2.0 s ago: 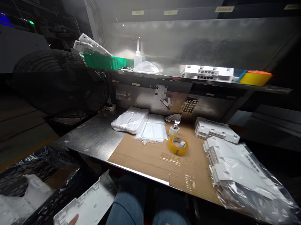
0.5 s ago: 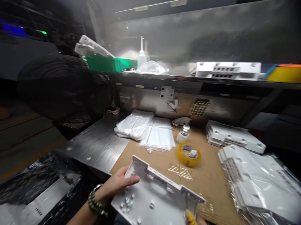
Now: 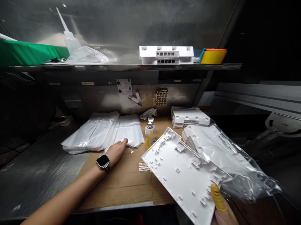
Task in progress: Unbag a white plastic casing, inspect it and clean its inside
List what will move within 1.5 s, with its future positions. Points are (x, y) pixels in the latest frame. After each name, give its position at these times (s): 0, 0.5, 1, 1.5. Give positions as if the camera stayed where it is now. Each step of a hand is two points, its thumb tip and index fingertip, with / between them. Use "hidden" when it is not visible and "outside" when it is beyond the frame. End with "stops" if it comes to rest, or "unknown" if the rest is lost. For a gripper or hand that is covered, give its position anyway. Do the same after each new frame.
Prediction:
white plastic router casing: (186, 175) (166, 164) (149, 155) (147, 157)
clear plastic bag: (128, 134) (127, 143) (126, 141) (123, 142)
left hand: (130, 146)/(128, 144) (126, 137)/(124, 137) (130, 139)/(129, 138) (125, 140)/(137, 127)

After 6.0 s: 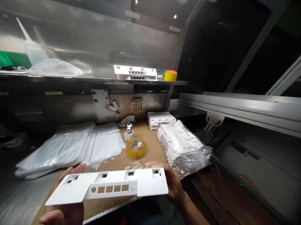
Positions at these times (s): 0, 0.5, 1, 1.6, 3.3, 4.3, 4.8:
white plastic router casing: (111, 184) (99, 211) (110, 203) (118, 200) (72, 215) (97, 198) (95, 191)
small white cleaning wipe: hidden hidden hidden hidden (125, 175) (147, 172) (145, 174)
right hand: (158, 180)/(154, 167) (148, 189)/(146, 181) (148, 189)/(146, 179) (148, 189)/(147, 179) (123, 180)/(122, 173) (147, 174)/(152, 167) (144, 175)/(147, 169)

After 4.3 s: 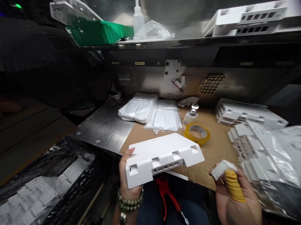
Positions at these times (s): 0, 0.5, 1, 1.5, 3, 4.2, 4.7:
white plastic router casing: (162, 156) (163, 150) (172, 163) (169, 163) (179, 166) (169, 153) (160, 150)
small white cleaning wipe: (222, 169) (219, 169) (220, 162) (219, 163) (222, 165) (156, 186) (165, 181)
left hand: (136, 149)/(143, 143) (120, 142)/(143, 132) (120, 150)/(149, 134) (122, 147)/(148, 137) (157, 167)/(157, 165) (156, 141)/(164, 133) (151, 141)/(139, 132)
right hand: (226, 172)/(230, 167) (219, 170)/(224, 165) (216, 164)/(211, 157) (219, 165)/(212, 159) (222, 165)/(216, 167) (167, 190)/(159, 183) (172, 188)/(167, 182)

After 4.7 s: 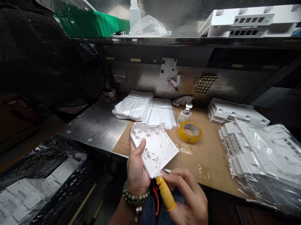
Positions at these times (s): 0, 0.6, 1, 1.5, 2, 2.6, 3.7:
white plastic router casing: (154, 148) (146, 142) (153, 137) (144, 143) (144, 150) (150, 164) (169, 159)
small white cleaning wipe: (159, 177) (159, 169) (147, 176) (203, 152) (196, 150) (199, 135) (180, 127)
left hand: (146, 138)/(134, 129) (142, 138)/(119, 127) (140, 136)/(125, 125) (122, 142)/(117, 129) (120, 147)/(117, 135) (124, 153)/(121, 138) (164, 150)/(150, 130)
right hand: (166, 184)/(161, 178) (167, 176)/(163, 171) (157, 182)/(151, 176) (211, 161)/(208, 154) (210, 159)/(201, 153) (207, 139)/(203, 133) (188, 133)/(185, 126)

